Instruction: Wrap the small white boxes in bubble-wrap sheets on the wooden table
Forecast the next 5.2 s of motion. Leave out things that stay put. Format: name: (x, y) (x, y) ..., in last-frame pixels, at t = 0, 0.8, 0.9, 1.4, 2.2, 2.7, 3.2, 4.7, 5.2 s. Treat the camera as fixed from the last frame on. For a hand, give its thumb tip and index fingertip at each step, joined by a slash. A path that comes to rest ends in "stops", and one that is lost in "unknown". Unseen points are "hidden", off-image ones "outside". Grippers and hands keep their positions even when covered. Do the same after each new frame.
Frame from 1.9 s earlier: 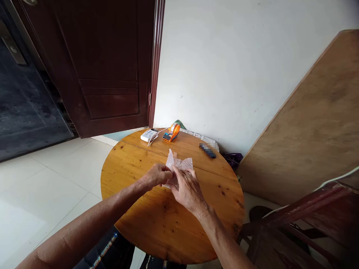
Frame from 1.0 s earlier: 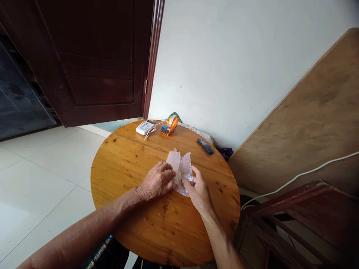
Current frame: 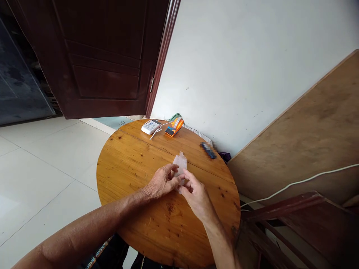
pink bubble-wrap sheet: (180, 170) (180, 170) (180, 170) (182, 167) (183, 166) (184, 170) (176, 186) (179, 182) (177, 185)
left hand: (180, 179)/(179, 169) (176, 180)/(183, 177) (177, 180)/(182, 178) (176, 182)/(185, 177) (176, 180)/(182, 176) (176, 180)/(178, 175) (171, 181)/(174, 179) (181, 184)/(176, 159) (174, 180)/(174, 162)
right hand: (180, 184)/(180, 169) (188, 176)/(187, 166) (192, 174)/(191, 166) (181, 166)/(182, 166) (181, 165)/(181, 164) (181, 171)/(180, 171) (177, 194)/(177, 180) (185, 175)/(180, 174) (182, 171)/(178, 178)

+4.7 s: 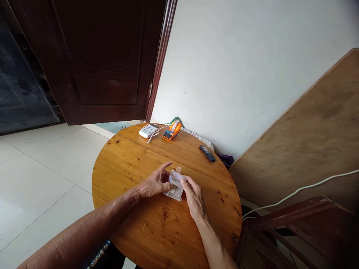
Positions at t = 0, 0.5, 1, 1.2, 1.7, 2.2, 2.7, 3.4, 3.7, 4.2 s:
left hand: (176, 188)/(173, 162) (170, 183)/(170, 165) (169, 182)/(172, 167) (167, 179)/(170, 166) (170, 178)/(170, 169) (171, 186)/(171, 177) (169, 182)/(172, 171) (170, 181)/(172, 175) stops
right hand: (180, 178)/(176, 177) (178, 174)/(174, 181) (176, 171)/(174, 176) (176, 170)/(174, 175) (176, 172)/(172, 174) (177, 172)/(174, 174) (177, 179)/(172, 179) (178, 181)/(172, 181) (178, 181)/(172, 180) (181, 178)/(176, 179)

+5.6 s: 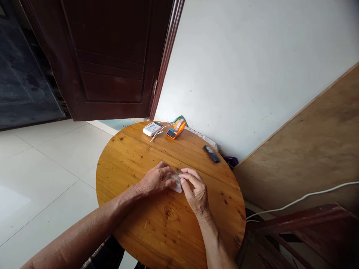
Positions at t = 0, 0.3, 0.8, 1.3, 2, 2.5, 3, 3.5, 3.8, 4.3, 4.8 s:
left hand: (172, 181)/(175, 175) (174, 181)/(175, 174) (172, 182)/(175, 175) (174, 181)/(175, 175) (173, 182)/(177, 173) (168, 178)/(175, 173) (166, 178)/(174, 173) (167, 176)/(172, 171) (169, 176)/(172, 172) (168, 178)/(173, 171) (171, 180)/(175, 171)
right hand: (183, 178)/(178, 178) (180, 179)/(175, 177) (186, 176)/(182, 177) (182, 179)/(177, 180) (185, 177)/(180, 176) (186, 175)/(181, 174) (185, 177)/(181, 176) (187, 174)/(185, 171) (187, 173)/(185, 170) (182, 167)/(182, 174) (178, 162)/(180, 169)

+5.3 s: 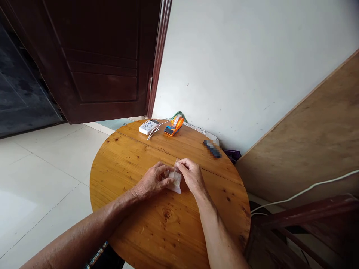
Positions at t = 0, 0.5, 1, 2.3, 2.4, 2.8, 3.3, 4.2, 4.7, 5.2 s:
pink bubble-wrap sheet: (175, 181) (175, 180) (174, 182) (175, 182) (175, 182) (174, 180) (172, 180) (173, 179) (173, 180) (173, 188)
left hand: (171, 179)/(175, 172) (173, 178)/(173, 171) (174, 177)/(174, 171) (172, 178)/(174, 173) (171, 178)/(174, 173) (172, 177)/(174, 170) (165, 177)/(171, 166) (165, 182)/(172, 164) (170, 184)/(175, 166) (176, 180)/(176, 167)
right hand: (177, 163)/(177, 168) (177, 166)/(177, 169) (177, 174)/(174, 179) (176, 171)/(174, 168) (176, 170)/(174, 170) (176, 170)/(174, 170) (183, 168)/(180, 167) (180, 176)/(176, 170) (177, 169)/(176, 171) (194, 156)/(193, 158)

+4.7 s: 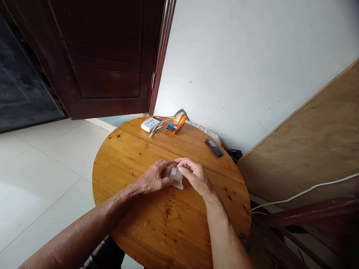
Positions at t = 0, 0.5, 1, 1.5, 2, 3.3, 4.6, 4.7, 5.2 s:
pink bubble-wrap sheet: (175, 177) (175, 186) (168, 184) (173, 179) (175, 168) (178, 171) (170, 180) (170, 180) (172, 183)
small white box: hidden hidden hidden hidden hidden (175, 178) (179, 179) (183, 178) (219, 187)
left hand: (172, 181)/(177, 164) (178, 178)/(178, 165) (170, 169)/(169, 162) (171, 171)/(173, 166) (172, 168)/(166, 159) (166, 162)/(165, 163) (176, 204)/(175, 170) (178, 206)/(176, 171) (182, 219)/(180, 185)
right hand: (179, 167)/(178, 169) (197, 154)/(195, 157) (179, 166)/(180, 155) (183, 161)/(187, 168) (191, 163)/(190, 168) (187, 167)/(183, 174) (182, 185)/(181, 174) (184, 185)/(184, 174) (221, 190)/(231, 176)

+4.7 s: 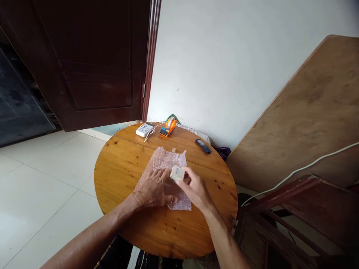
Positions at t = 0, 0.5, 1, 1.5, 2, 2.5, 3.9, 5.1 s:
small white box: (177, 174) (209, 178) (209, 178) (209, 178) (207, 178) (166, 172) (172, 173) (171, 173)
left hand: (175, 200)/(171, 169) (180, 211)/(176, 182) (181, 205)/(181, 176) (181, 197)/(177, 181) (191, 212)/(185, 183) (190, 210)/(188, 179) (165, 196)/(165, 169) (151, 202)/(158, 198)
right hand: (179, 180)/(178, 170) (210, 180)/(217, 169) (163, 173)/(161, 175) (186, 180)/(182, 173) (205, 181)/(208, 169) (168, 174)/(168, 165) (174, 180)/(171, 169) (175, 181)/(172, 164)

